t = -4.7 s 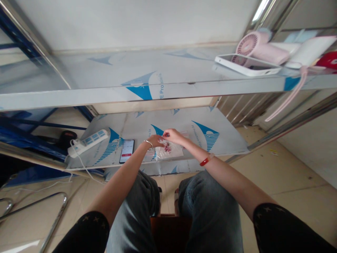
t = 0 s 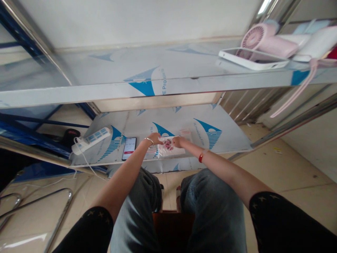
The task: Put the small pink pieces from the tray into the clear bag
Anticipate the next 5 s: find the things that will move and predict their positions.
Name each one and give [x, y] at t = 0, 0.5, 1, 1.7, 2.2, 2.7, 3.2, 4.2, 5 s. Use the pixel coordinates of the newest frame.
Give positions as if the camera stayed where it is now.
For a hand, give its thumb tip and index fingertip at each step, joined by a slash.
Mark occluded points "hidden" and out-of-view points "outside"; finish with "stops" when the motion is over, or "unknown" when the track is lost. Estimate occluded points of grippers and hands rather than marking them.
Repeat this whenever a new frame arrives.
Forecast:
right hand: [172, 144]/[173, 143] [163, 138]/[162, 138] [169, 137]/[168, 136] [170, 143]/[171, 143] [169, 145]/[171, 144] [169, 134]/[170, 133] [163, 135]/[163, 134] [172, 139]/[169, 141] [170, 135]/[168, 135]

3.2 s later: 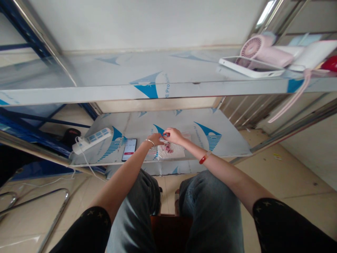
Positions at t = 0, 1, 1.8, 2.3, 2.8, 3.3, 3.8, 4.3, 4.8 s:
left hand: [163, 144]/[162, 139] [169, 139]/[164, 135] [162, 139]/[162, 139] stops
right hand: [164, 136]/[163, 136] [172, 142]/[170, 143] [171, 137]/[169, 137] [171, 137]/[169, 138] stops

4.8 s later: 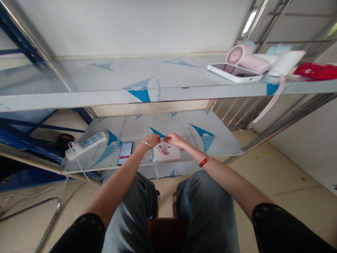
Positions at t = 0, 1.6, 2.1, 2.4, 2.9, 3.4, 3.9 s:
right hand: [165, 141]/[163, 142] [164, 142]/[162, 143] [163, 145]/[161, 145] [163, 146]/[161, 147] [163, 146]/[166, 148] [163, 147]/[167, 148] [168, 146]/[168, 145]

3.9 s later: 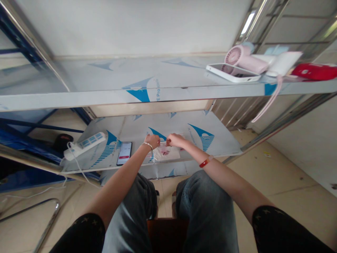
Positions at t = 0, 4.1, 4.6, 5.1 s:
small clear plastic bag: [163, 143] hidden [180, 140] hidden
small clear plastic bag: hidden [147, 152] [148, 144] [148, 137]
left hand: [159, 144]/[158, 144] [145, 156]/[148, 158] unknown

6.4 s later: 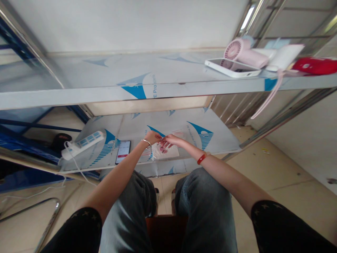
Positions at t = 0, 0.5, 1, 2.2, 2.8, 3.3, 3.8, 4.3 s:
left hand: [161, 139]/[162, 139] [161, 141]/[161, 141] [160, 138]/[161, 141] [158, 136]/[157, 138] [159, 136]/[158, 139] [161, 138]/[160, 141] [162, 148]/[163, 135] [164, 143]/[162, 137]
right hand: [162, 140]/[160, 145] [161, 139]/[161, 143] [162, 138]/[160, 141] [164, 136]/[163, 135] [161, 137]/[161, 137] [162, 141]/[163, 139] [161, 143]/[162, 137] [160, 137]/[162, 140]

